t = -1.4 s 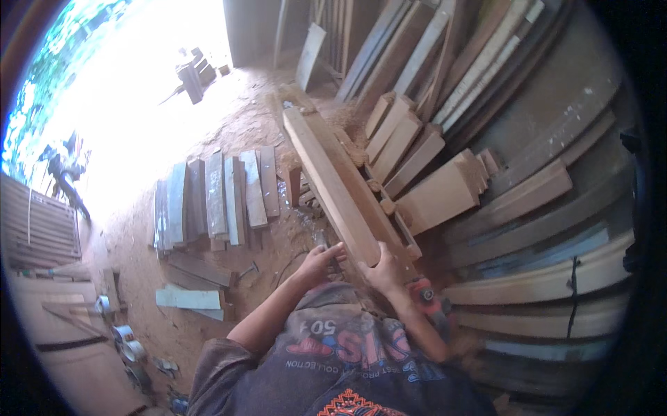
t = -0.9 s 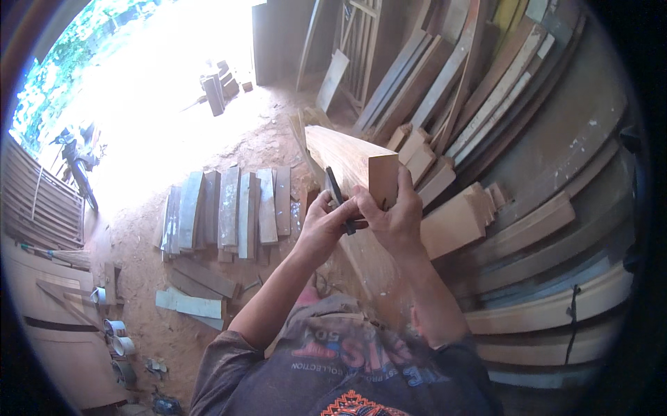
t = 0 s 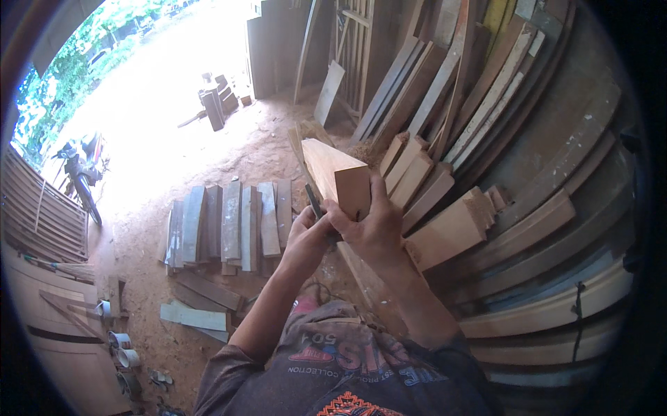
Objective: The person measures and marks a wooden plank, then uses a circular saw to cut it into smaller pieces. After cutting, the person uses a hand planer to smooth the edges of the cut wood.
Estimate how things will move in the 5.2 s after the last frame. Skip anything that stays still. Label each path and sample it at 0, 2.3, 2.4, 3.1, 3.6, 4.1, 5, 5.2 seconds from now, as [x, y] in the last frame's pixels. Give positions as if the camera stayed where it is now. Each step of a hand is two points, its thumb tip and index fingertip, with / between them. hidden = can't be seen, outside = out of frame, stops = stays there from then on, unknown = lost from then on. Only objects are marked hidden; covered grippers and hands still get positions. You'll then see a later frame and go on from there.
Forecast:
long pale wooden plank: [333, 172] [330, 183] [333, 191] [339, 224] [338, 222] stops
metal try square: [315, 203] [302, 222] [298, 227] [305, 234] [380, 266] [383, 267] [308, 236] [291, 218]
red electric hand planer: [436, 327] [436, 327] [436, 327] [436, 327] [436, 327] [436, 327] [397, 298] [384, 272]
left hand: [332, 210]/[335, 208] [315, 230]/[319, 227] [308, 236]/[314, 234] [301, 279]/[300, 263] [348, 289]/[349, 282] [347, 291]/[350, 283] [294, 278]/[293, 274] [279, 259]/[277, 255]
right hand: [330, 204]/[360, 179] [333, 231]/[360, 205] [339, 245]/[366, 218] [363, 300]/[385, 277] [364, 300]/[379, 281] [418, 326]/[435, 313] [407, 310]/[404, 329] [395, 283]/[395, 304]

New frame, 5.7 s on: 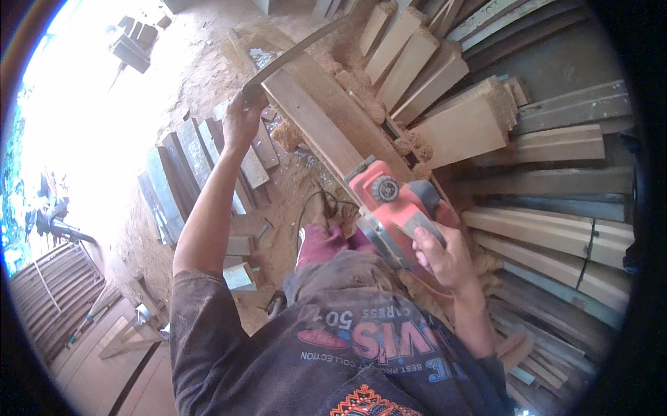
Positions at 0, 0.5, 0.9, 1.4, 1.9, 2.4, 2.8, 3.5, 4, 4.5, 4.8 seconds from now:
long pale wooden plank: [321, 133] [313, 123] [283, 117] [283, 117] [316, 129] [331, 147] [347, 157] [347, 157] [347, 157] [347, 157] [348, 151]
metal try square: [287, 57] [290, 59] [226, 101] [194, 137] [292, 60] [276, 66] [189, 146] [260, 239] [312, 228] [327, 222] [348, 217]
red electric hand planer: [398, 213] [376, 181] [315, 110] [257, 60] [391, 199] [341, 145] [261, 77] [453, 220] [463, 283] [462, 290] [468, 282]
left hand: [258, 101]/[256, 93] [263, 98]/[262, 89] [227, 151]/[226, 149] [207, 186]/[207, 184] [268, 98]/[266, 89] [258, 107]/[255, 100] [201, 192]/[199, 190] [264, 232]/[263, 233] [304, 219]/[304, 229] [336, 222]/[336, 229] [368, 221]/[361, 215]
right hand: [417, 228]/[417, 248] [398, 188]/[400, 214] [329, 96]/[334, 129] [250, 18]/[257, 49] [420, 207]/[413, 233] [364, 142]/[371, 174] [261, 36]/[272, 66] [497, 229]/[468, 237] [471, 290]/[462, 297] [467, 268]/[475, 257] [390, 240]/[412, 208]

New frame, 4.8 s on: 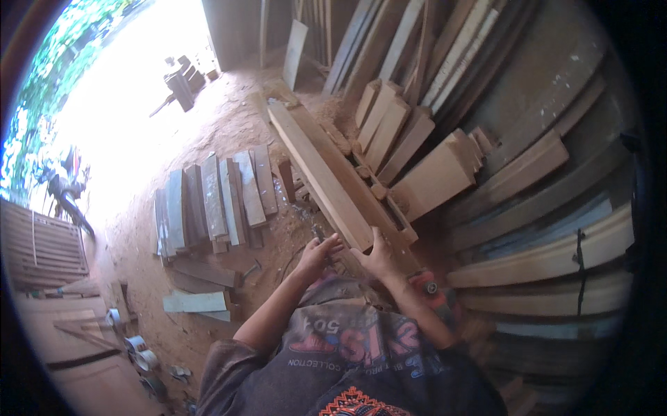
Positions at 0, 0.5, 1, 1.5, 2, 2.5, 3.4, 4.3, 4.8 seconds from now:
long pale wooden plank: [321, 172] [313, 136] [299, 125] [293, 135] [293, 135] [292, 142] [302, 146] [313, 177] [313, 177]
metal try square: [319, 234] [304, 179] [286, 162] [268, 173] [269, 174] [306, 120] [333, 129] [369, 229] [363, 227]
left hand: [334, 236]/[332, 239] [319, 179]/[326, 176] [302, 165]/[311, 163] [284, 175]/[294, 172] [279, 179]/[289, 176] [262, 175]/[261, 160] [294, 188]/[291, 168] [337, 258]/[336, 249] [337, 255]/[335, 247]
right hand: [350, 249]/[372, 224] [326, 182]/[351, 144] [304, 167]/[331, 124] [282, 182]/[313, 131] [282, 182]/[312, 134] [286, 196]/[314, 147] [304, 202]/[331, 152] [363, 260]/[382, 239] [421, 292]/[438, 281]

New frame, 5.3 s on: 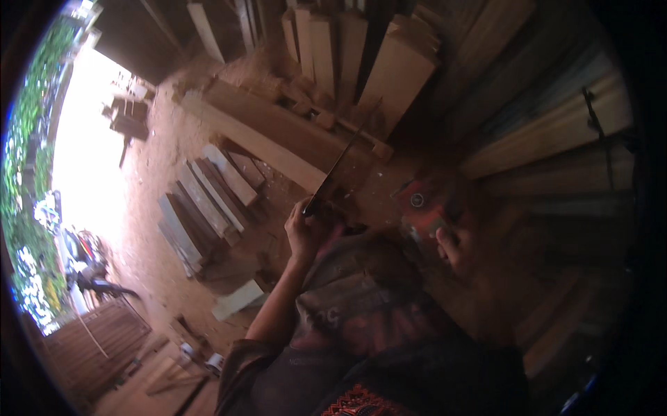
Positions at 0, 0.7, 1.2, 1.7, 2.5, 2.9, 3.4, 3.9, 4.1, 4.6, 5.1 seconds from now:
long pale wooden plank: [258, 146] [258, 146] [258, 146] [258, 146] [258, 146] [258, 146] [246, 136] [235, 131] [231, 128] [254, 139] [254, 139]
metal try square: [329, 177] [239, 191] [224, 198] [316, 157] [337, 159] [254, 147] [205, 90] [211, 92] [210, 93] [179, 149] [177, 197]
red electric hand planer: [432, 216] [302, 189] [232, 151] [397, 186] [368, 218] [313, 192] [256, 151] [210, 128] [200, 123] [172, 115] [161, 112]
left hand: [317, 212]/[313, 197] [263, 237]/[258, 234] [248, 240]/[243, 237] [300, 215]/[294, 207] [315, 205]/[311, 198] [256, 196]/[253, 191] [199, 127]/[199, 122] [200, 126]/[201, 120] [201, 127]/[201, 122] [190, 184]/[190, 184] [193, 221]/[192, 222]
right hand: [439, 227]/[433, 237] [346, 182]/[364, 210] [257, 127]/[274, 150] [435, 184]/[425, 202] [394, 228]/[400, 238] [350, 203]/[368, 223] [299, 171]/[319, 191] [252, 140]/[270, 161] [242, 133]/[261, 153] [211, 115]/[230, 134] [169, 94]/[183, 109]

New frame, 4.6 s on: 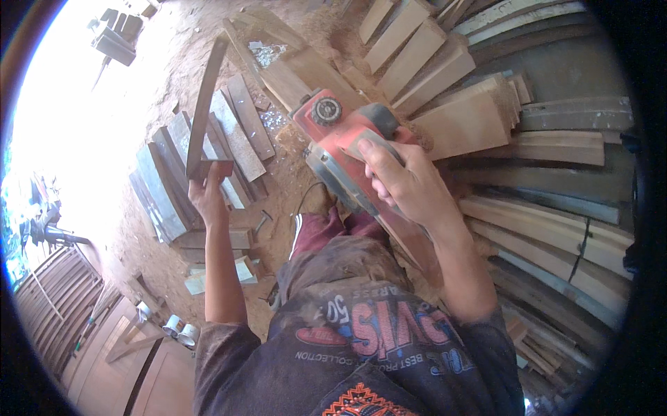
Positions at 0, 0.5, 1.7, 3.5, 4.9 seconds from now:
long pale wooden plank: [339, 156] [339, 156] [339, 156] [353, 79] [383, 80]
metal try square: [203, 109] [184, 173] [468, 205] hidden hidden
red electric hand planer: [352, 151] [295, 93] [499, 307] [531, 215] hidden
left hand: [215, 165]/[211, 162] [208, 212]/[202, 209] [435, 204]/[438, 190] [310, 73]/[322, 41] [365, 111]/[333, 117]
right hand: [365, 143]/[374, 177] [267, 45]/[268, 75] [475, 307]/[467, 301] [485, 242]/[488, 241] [386, 166]/[394, 133]

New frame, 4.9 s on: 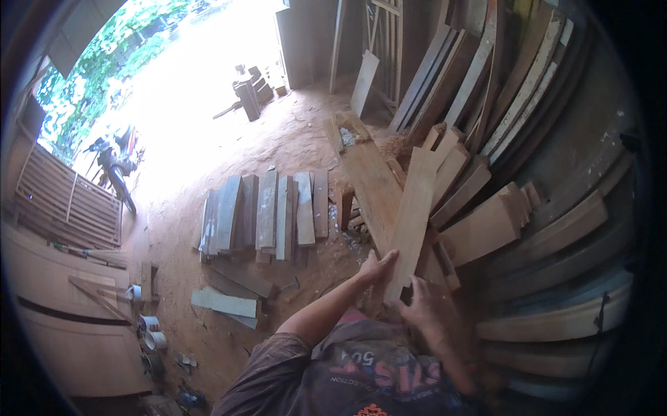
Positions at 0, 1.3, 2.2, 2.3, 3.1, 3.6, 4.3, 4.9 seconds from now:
long pale wooden plank: [413, 224] [375, 218] stops
red electric hand planer: hidden hidden [486, 382] [486, 381] [406, 408] hidden hidden hidden
left hand: [396, 251]/[372, 250] [378, 247]/[377, 258] outside outside outside [278, 370]/[280, 371] [305, 381]/[302, 380] [318, 405]/[302, 403]
right hand: [393, 301]/[412, 276] [400, 292]/[416, 260] [454, 398]/[450, 405] [453, 395]/[450, 402] [475, 386]/[478, 388] [373, 361]/[379, 358] [311, 321]/[316, 316] [359, 339]/[366, 337]

